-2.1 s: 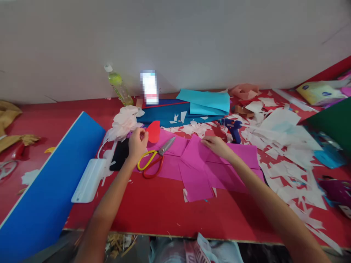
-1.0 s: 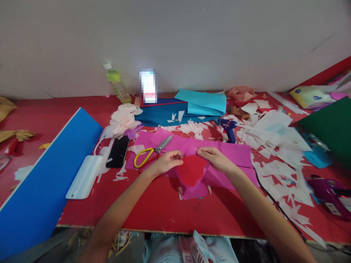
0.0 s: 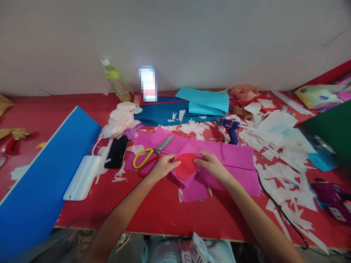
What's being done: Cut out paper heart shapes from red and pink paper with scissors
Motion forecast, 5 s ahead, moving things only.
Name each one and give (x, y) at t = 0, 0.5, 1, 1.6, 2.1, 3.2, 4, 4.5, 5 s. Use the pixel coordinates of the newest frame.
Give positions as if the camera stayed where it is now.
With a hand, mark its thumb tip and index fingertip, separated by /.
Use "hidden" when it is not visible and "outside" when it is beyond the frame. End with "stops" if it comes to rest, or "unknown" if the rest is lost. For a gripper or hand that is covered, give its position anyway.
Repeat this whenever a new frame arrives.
red paper heart template: (186, 166) (186, 161) (188, 165) (191, 162) (191, 160) (193, 155) (199, 154) (198, 154) (197, 157)
scissors with yellow and red handles: (157, 150) (157, 150) (157, 150) (157, 150) (157, 150) (156, 153) (170, 158) (169, 160) (166, 163)
folded pink paper square: (186, 164) (186, 160) (189, 164) (187, 160) (180, 150) (178, 147) stops
left hand: (182, 161)/(179, 164) (181, 159)/(173, 163) (181, 163)/(174, 167) (181, 164)/(179, 162) (174, 156)/(172, 151) (151, 162)/(148, 158) (160, 165)/(166, 156) (160, 166)/(166, 159) (159, 169)/(162, 163)
right hand: (193, 159)/(192, 160) (191, 161)/(191, 166) (192, 162)/(195, 168) (198, 154)/(201, 161) (197, 160)/(199, 166) (198, 154)/(200, 159) (205, 154)/(207, 161) stops

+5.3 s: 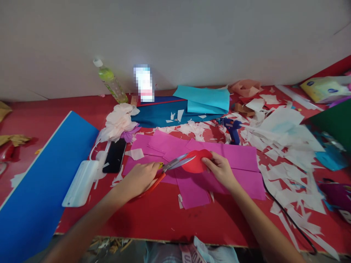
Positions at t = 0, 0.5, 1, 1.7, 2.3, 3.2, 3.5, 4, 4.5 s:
scissors with yellow and red handles: (165, 168) (164, 168) (164, 167) (163, 158) (165, 163) (166, 165) (167, 166) (167, 165) (151, 148)
left hand: (156, 175)/(159, 171) (157, 174)/(159, 170) (156, 173)/(161, 167) (156, 167)/(162, 159) (157, 169)/(162, 161) (160, 170)/(162, 166) (160, 170)/(163, 165) (160, 170)/(162, 167) (150, 156)/(143, 151)
right hand: (203, 158)/(208, 166) (200, 158)/(204, 165) (199, 160)/(202, 168) (202, 161)/(203, 169) (201, 161)/(203, 169) (201, 162)/(203, 169) stops

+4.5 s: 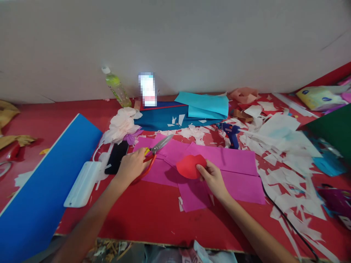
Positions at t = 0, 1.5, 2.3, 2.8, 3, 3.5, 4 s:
scissors with yellow and red handles: (154, 150) (164, 172) (164, 170) (169, 168) (169, 168) (160, 155) (150, 151)
left hand: (152, 158)/(146, 154) (158, 177)/(160, 170) (159, 176)/(161, 168) (163, 174)/(165, 164) (163, 173)/(165, 165) (156, 162)/(156, 157) (149, 157)/(143, 155)
right hand: (198, 164)/(201, 172) (202, 164)/(204, 171) (203, 164)/(204, 171) (202, 170)/(202, 173) (202, 171)/(202, 173) (201, 169)/(201, 172) (198, 167)/(199, 171)

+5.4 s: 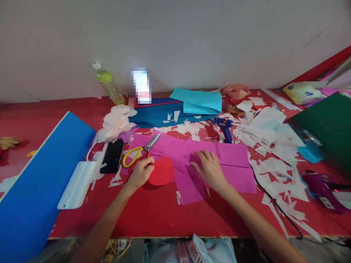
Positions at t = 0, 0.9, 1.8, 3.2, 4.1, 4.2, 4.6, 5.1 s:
red paper heart template: (161, 171) (159, 174) (175, 163) (178, 163) (170, 160) (170, 160) (179, 159) (180, 159)
left hand: (153, 166)/(149, 169) (153, 169)/(149, 172) (174, 157)/(175, 158) (173, 159)/(175, 162) (164, 158)/(163, 149) (162, 158)/(164, 149) (169, 153)/(169, 143) (173, 152)/(172, 143)
right hand: (192, 162)/(193, 154) (189, 151)/(187, 151) (178, 157)/(178, 158) (179, 157)/(181, 159) (187, 152)/(186, 153) (188, 152)/(187, 154) (186, 148)/(189, 150) (191, 154)/(192, 152)

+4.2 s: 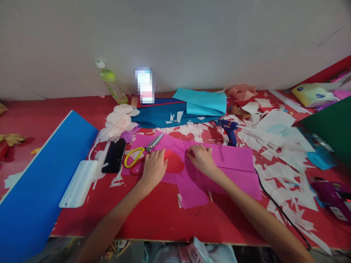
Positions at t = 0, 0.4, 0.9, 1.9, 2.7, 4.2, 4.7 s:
red paper heart template: (172, 161) (181, 161) (183, 161) (186, 160) (185, 160) (186, 158) (191, 153)
folded pink paper square: (180, 153) (180, 154) (182, 160) (186, 160) (185, 161) (187, 158) (191, 153)
left hand: (165, 159)/(166, 150) (171, 155)/(171, 144) (175, 153)/(174, 144) (178, 156)/(180, 155) (179, 158)/(178, 160) (174, 157)/(174, 158) (144, 160)/(138, 152)
right hand: (190, 154)/(189, 156) (189, 150)/(192, 153) (194, 157)/(195, 154) (188, 154)/(188, 152) (186, 158)/(187, 163) (190, 157)/(200, 161) (194, 152)/(198, 157)

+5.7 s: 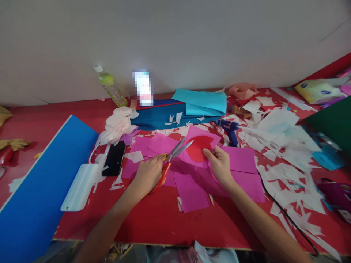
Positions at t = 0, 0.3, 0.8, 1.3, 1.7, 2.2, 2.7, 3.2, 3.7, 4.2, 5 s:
red paper heart template: (199, 148) (199, 149) (199, 148) (199, 150) (200, 150) (199, 150) (197, 152) (197, 152) (195, 153) (195, 154) (193, 155)
folded pink paper square: (200, 147) (200, 147) (200, 146) (200, 148) (200, 147) (200, 147) (198, 149) (198, 150) (196, 152) (196, 152) (194, 155)
left hand: (161, 167)/(164, 159) (164, 166)/(166, 162) (165, 168)/(165, 165) (163, 172)/(167, 163) (165, 170)/(168, 163) (165, 170)/(167, 167) (165, 169)/(168, 165) (166, 166)/(167, 164) stops
right hand: (204, 150)/(210, 158) (204, 150)/(209, 157) (203, 149)/(209, 157) (204, 151)/(210, 159) (204, 150)/(211, 159) (203, 151)/(209, 158) (202, 152)/(210, 160) (202, 152)/(208, 159) (200, 153)/(207, 160) stops

